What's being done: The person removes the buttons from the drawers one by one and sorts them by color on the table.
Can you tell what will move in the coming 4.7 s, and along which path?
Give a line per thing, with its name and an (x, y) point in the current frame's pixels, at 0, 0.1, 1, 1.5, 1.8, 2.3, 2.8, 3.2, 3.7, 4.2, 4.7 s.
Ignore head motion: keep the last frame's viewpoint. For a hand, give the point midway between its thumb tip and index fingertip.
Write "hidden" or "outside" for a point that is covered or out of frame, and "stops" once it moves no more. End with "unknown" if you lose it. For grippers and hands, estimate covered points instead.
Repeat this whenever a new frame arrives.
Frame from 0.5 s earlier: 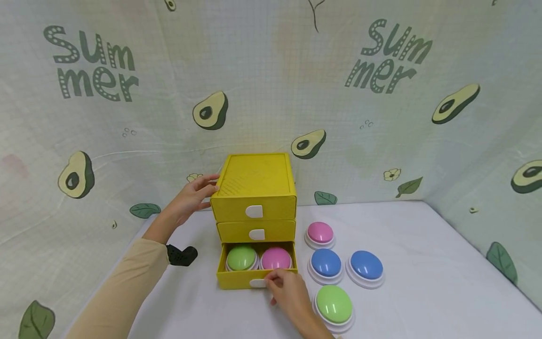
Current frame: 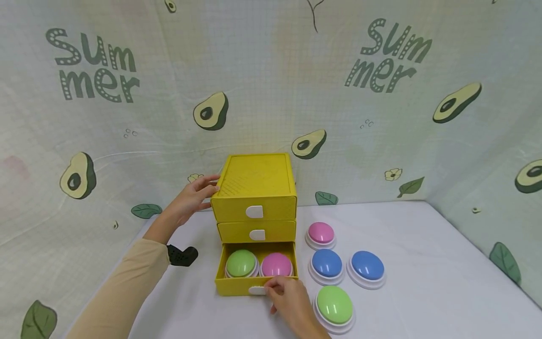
right hand: (266, 295) (265, 297) (265, 303) (265, 303) (266, 303) (261, 285) (246, 269) (240, 268) (241, 271) stops

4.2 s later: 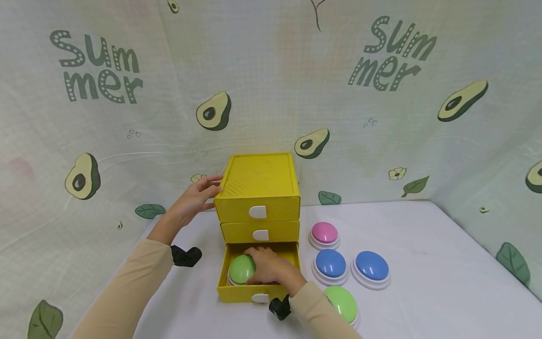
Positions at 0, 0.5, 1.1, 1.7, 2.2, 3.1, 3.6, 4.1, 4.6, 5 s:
green button with white base: (244, 270) (242, 269) (242, 265) (250, 263) (272, 260) (342, 274) (371, 290) (386, 306) stops
right hand: (244, 274) (242, 273) (242, 267) (249, 263) (271, 260) (347, 273) (380, 291) (393, 306) (392, 310) (391, 311)

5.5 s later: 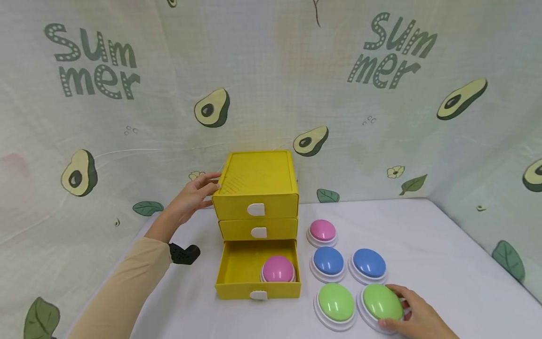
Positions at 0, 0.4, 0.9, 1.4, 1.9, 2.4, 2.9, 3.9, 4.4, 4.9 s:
pink button with white base: (278, 269) (278, 269) (278, 269) (278, 269) (278, 269) (278, 269) (277, 270) (275, 270) (272, 265) (271, 259)
right hand: (389, 307) (388, 307) (388, 299) (358, 288) (305, 280) (281, 267) (276, 274) (274, 275) (270, 269) (266, 262)

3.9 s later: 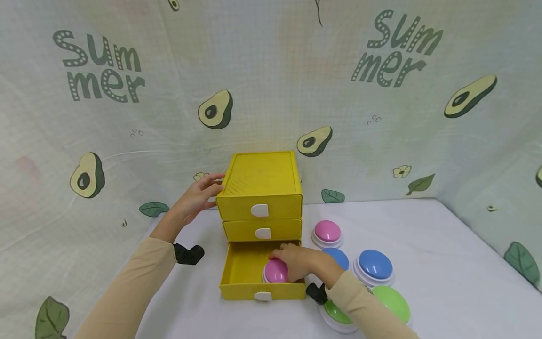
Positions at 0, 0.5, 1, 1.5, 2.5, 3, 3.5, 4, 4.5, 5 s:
pink button with white base: (278, 271) (274, 266) (272, 260) (287, 257) (350, 228) (361, 229) (363, 234) stops
right hand: (278, 276) (274, 270) (270, 263) (285, 260) (352, 229) (363, 230) (366, 236) stops

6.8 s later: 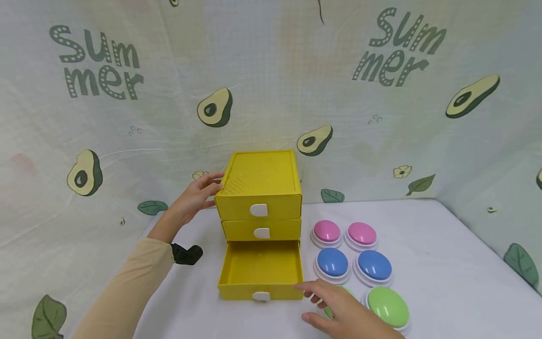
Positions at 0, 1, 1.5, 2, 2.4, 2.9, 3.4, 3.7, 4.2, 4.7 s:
yellow drawer with white tab: (261, 283) (260, 284) (260, 282) (260, 278) (261, 272) (262, 263) (261, 256) (261, 253) stops
right hand: (300, 309) (267, 304) (266, 298) (266, 292) (268, 283) (268, 273) (268, 264) (269, 259) (269, 256) (269, 254)

